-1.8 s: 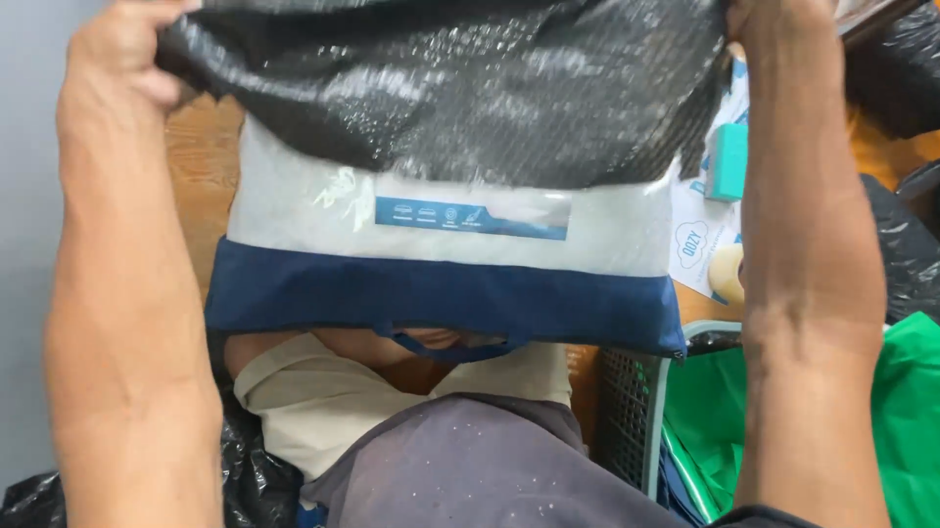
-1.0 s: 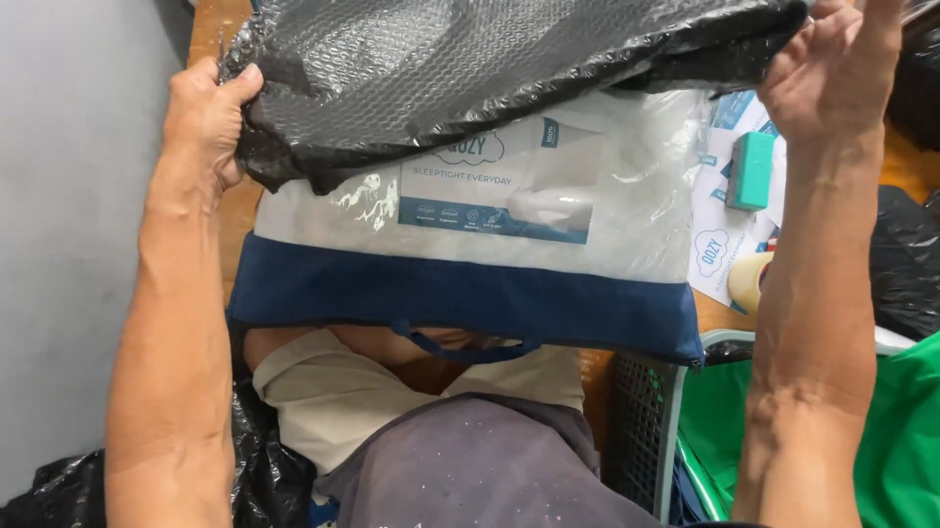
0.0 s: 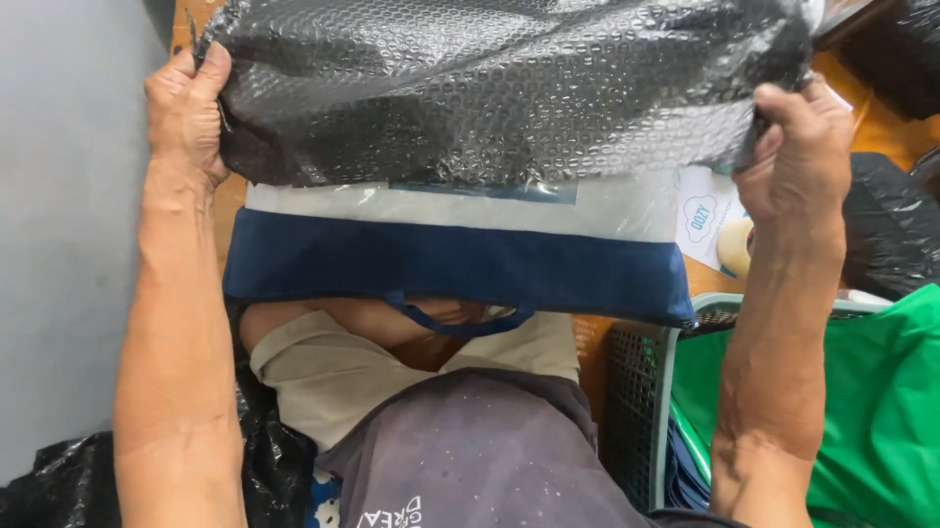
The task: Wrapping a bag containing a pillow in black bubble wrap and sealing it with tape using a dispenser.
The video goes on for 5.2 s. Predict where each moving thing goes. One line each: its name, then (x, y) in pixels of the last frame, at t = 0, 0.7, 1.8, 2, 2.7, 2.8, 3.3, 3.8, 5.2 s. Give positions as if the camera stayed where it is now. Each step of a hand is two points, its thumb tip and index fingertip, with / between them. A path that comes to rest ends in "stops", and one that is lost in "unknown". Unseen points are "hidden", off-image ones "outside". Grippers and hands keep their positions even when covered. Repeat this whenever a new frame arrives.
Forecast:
black bubble wrap sheet: (507, 91) (483, 114) (474, 90) (477, 75) (485, 78) (484, 81) (482, 82) (463, 86) (498, 72)
left hand: (226, 45)/(234, 49) (265, 56)/(259, 61) outside outside/(218, 1) (268, 25)/(257, 17) (268, 27)/(257, 23) (276, 44)/(254, 32) (212, 30)/(214, 82) (516, 154)/(494, 70)
right hand: (754, 94)/(767, 67) (622, 129)/(670, 67) (692, 33)/(714, 52) outside/(742, 3) (694, 43)/(727, 13) (697, 46)/(731, 22) (513, 142)/(511, 77) (509, 152)/(513, 90) (579, 110)/(622, 64)

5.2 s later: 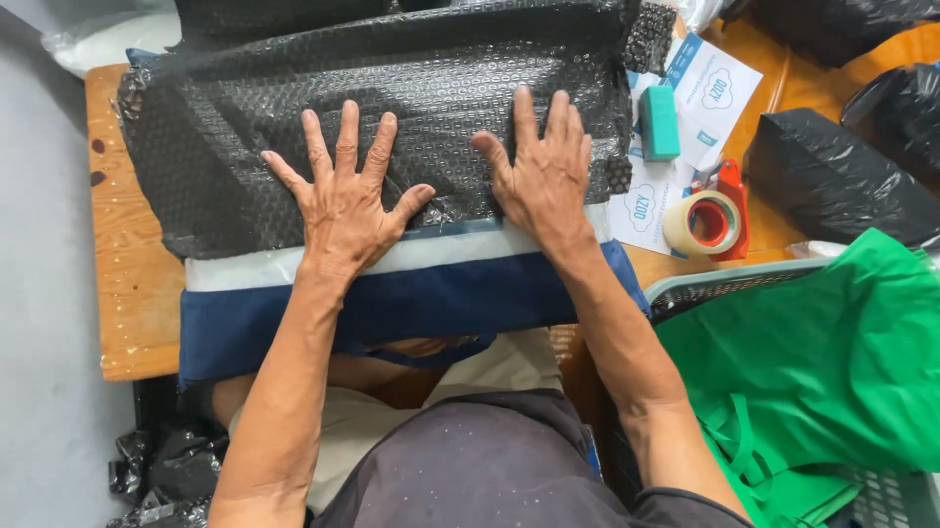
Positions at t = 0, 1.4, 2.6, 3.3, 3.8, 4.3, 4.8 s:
black bubble wrap sheet: (389, 120) (397, 128) (392, 134) (405, 138) (387, 158) stops
pillow in clear and navy bag: (408, 252) (408, 252) (410, 235) (409, 235) (392, 242) stops
red tape dispenser with tape roll: (711, 220) (711, 220) (711, 220) (711, 220) (710, 212) (705, 219) (526, 329)
left hand: (430, 192)/(391, 116) (431, 186)/(394, 111) (165, 206)/(148, 199) (152, 207)/(145, 206) (468, 263)/(447, 163) (465, 272)/(444, 204) (427, 289)/(486, 279)
right hand: (480, 139)/(517, 84) (728, 184)/(753, 165) (595, 131)/(603, 120) (610, 120)/(617, 135) (699, 195)/(723, 199) (726, 231)/(733, 178) (576, 323)/(537, 300)

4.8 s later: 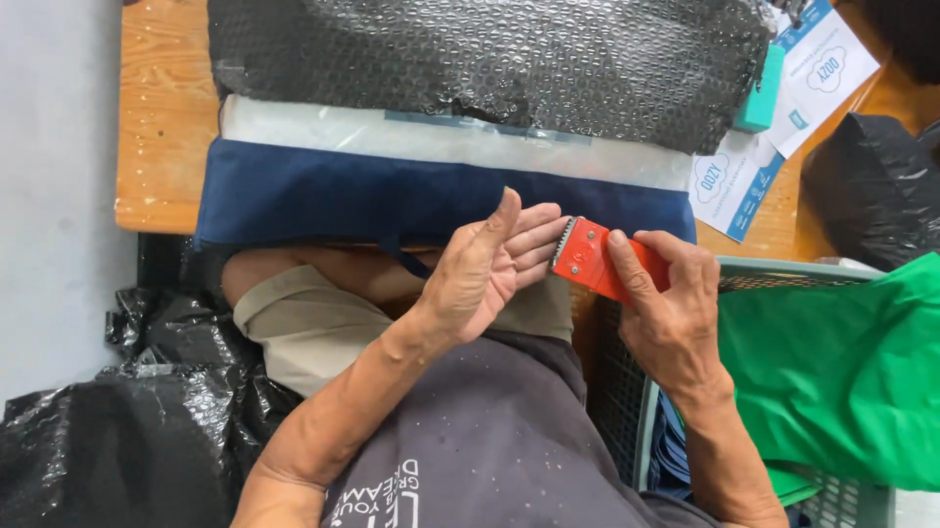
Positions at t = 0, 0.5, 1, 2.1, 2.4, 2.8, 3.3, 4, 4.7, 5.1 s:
red tape dispenser with tape roll: (605, 261) (555, 274) (570, 288) (439, 318) (672, 267) (782, 192) (763, 194) stops
strip of clear tape: hidden hidden (460, 254) (542, 223) (574, 211) (484, 188) (508, 218) (487, 143) (487, 110) (486, 108)
left hand: (506, 195)/(557, 205) (507, 244)/(503, 211) (406, 231)/(398, 193) (720, 369)/(738, 342) (516, 231)/(486, 152) (450, 178)/(412, 116) (461, 195)/(439, 136) (437, 138)/(408, 85) (434, 82)/(354, 0) (425, 90)/(384, 23)
right hand: (640, 272)/(613, 237) (590, 286)/(554, 258) (598, 301)/(561, 276) (475, 328)/(438, 298) (679, 293)/(695, 226) (782, 202)/(801, 177) (651, 178)/(625, 159) (540, 140)/(543, 139) (532, 100)/(576, 66) (536, 110)/(611, 49)

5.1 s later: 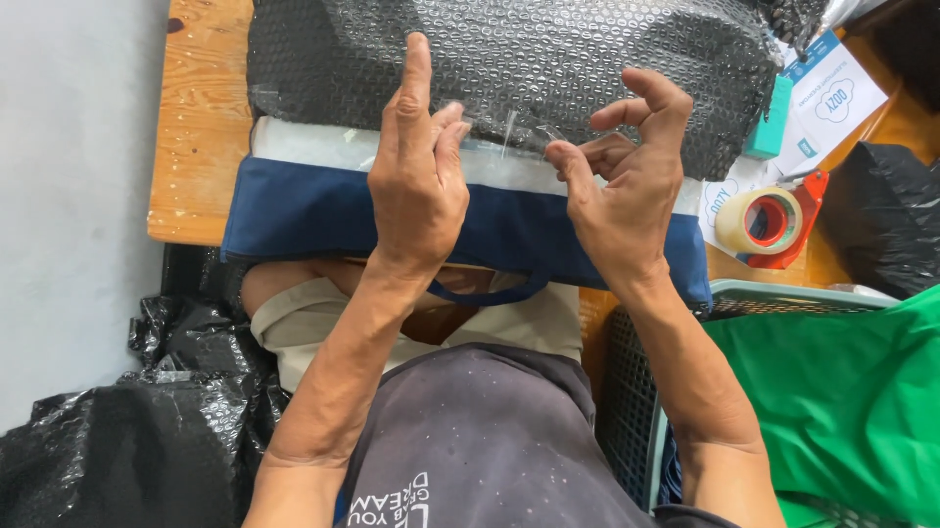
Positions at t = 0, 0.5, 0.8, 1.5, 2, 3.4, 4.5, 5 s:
strip of clear tape: (508, 135) (510, 170) (494, 205) (528, 217) (505, 255) (523, 248) (508, 133) (503, 132)
left hand: (451, 116)/(418, 58) (458, 159)/(390, 87) (444, 191)/(378, 122) (451, 237)/(323, 147) (515, 264)/(462, 194) (442, 234)/(460, 219) (451, 128)/(413, 91) (451, 120)/(408, 82)
right hand: (555, 137)/(627, 84) (561, 172)/(618, 125) (545, 215)/(592, 170) (574, 235)/(608, 224) (539, 254)/(560, 241) (575, 257)/(574, 267) (564, 142)/(567, 150) (553, 137)/(559, 145)

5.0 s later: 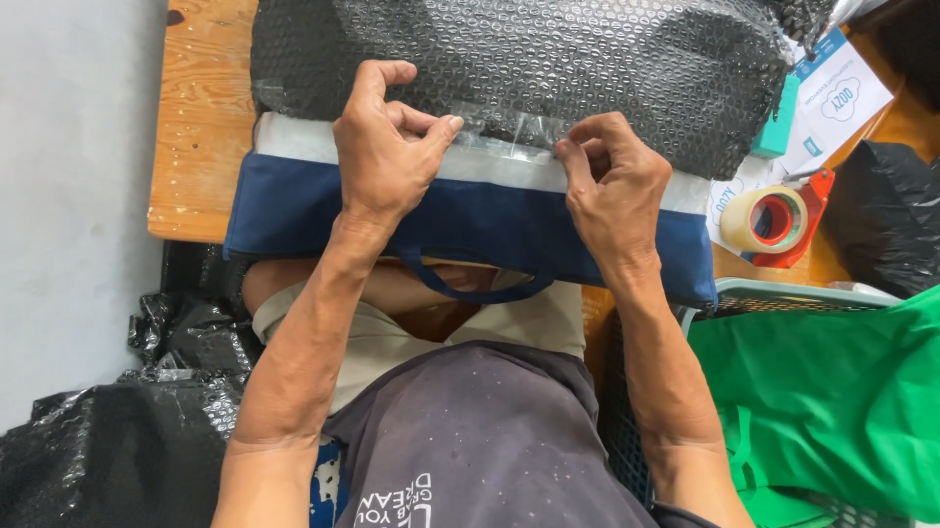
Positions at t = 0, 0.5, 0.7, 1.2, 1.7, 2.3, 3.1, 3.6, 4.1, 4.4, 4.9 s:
left hand: (459, 120)/(415, 81) (458, 126)/(417, 82) (459, 125)/(418, 81) (457, 126)/(419, 87) (443, 125)/(403, 84) (569, 255)/(533, 144) (456, 113)/(404, 98) (456, 111)/(404, 99) (453, 112)/(407, 102) (453, 116)/(405, 103) (470, 126)/(411, 98)
right hand: (562, 137)/(568, 145) (556, 147)/(558, 134) (546, 145)/(567, 108) (565, 123)/(634, 78) (483, 198)/(545, 120) (518, 169)/(535, 120) (468, 138)/(572, 73) (547, 120)/(574, 57) (554, 117)/(584, 61) (513, 145)/(575, 62) (520, 151)/(580, 70)

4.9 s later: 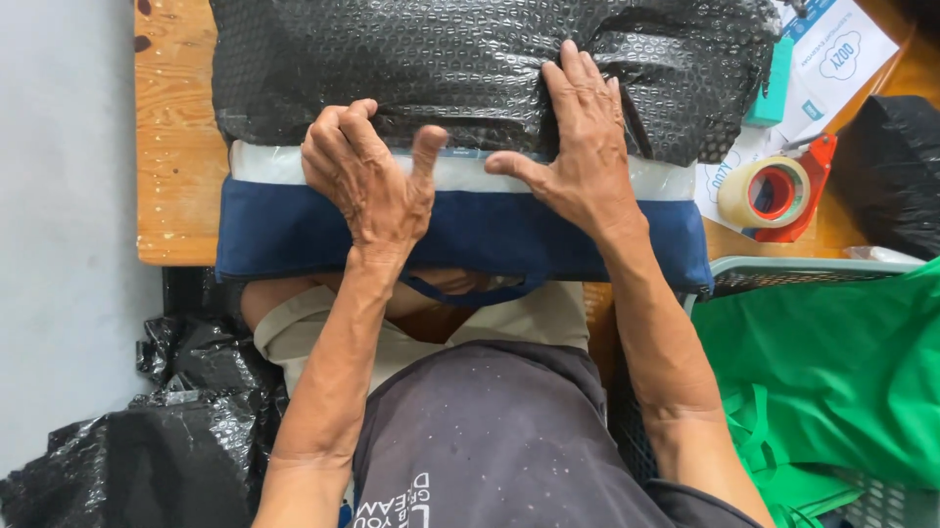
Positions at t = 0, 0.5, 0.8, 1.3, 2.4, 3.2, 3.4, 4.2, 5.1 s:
black bubble wrap sheet: (488, 70) (488, 70) (488, 70) (488, 70) (491, 47) (483, 81) stops
red tape dispenser with tape roll: (777, 192) (777, 192) (777, 192) (777, 192) (777, 192) (786, 192) (785, 191) (601, 293) (545, 327)
left hand: (432, 134)/(371, 110) (484, 153)/(378, 108) (412, 143)/(375, 116) (447, 152)/(372, 117) (271, 109)/(244, 85) (243, 125)/(225, 105) (269, 146)/(203, 109) (510, 257)/(548, 240) (484, 278)/(463, 247)
right hand: (492, 152)/(548, 61) (502, 144)/(547, 67) (495, 141)/(543, 72) (478, 157)/(543, 66) (631, 138)/(694, 100) (773, 181)/(841, 181) (794, 205)/(803, 197) (628, 300)/(625, 286) (562, 351)/(536, 322)

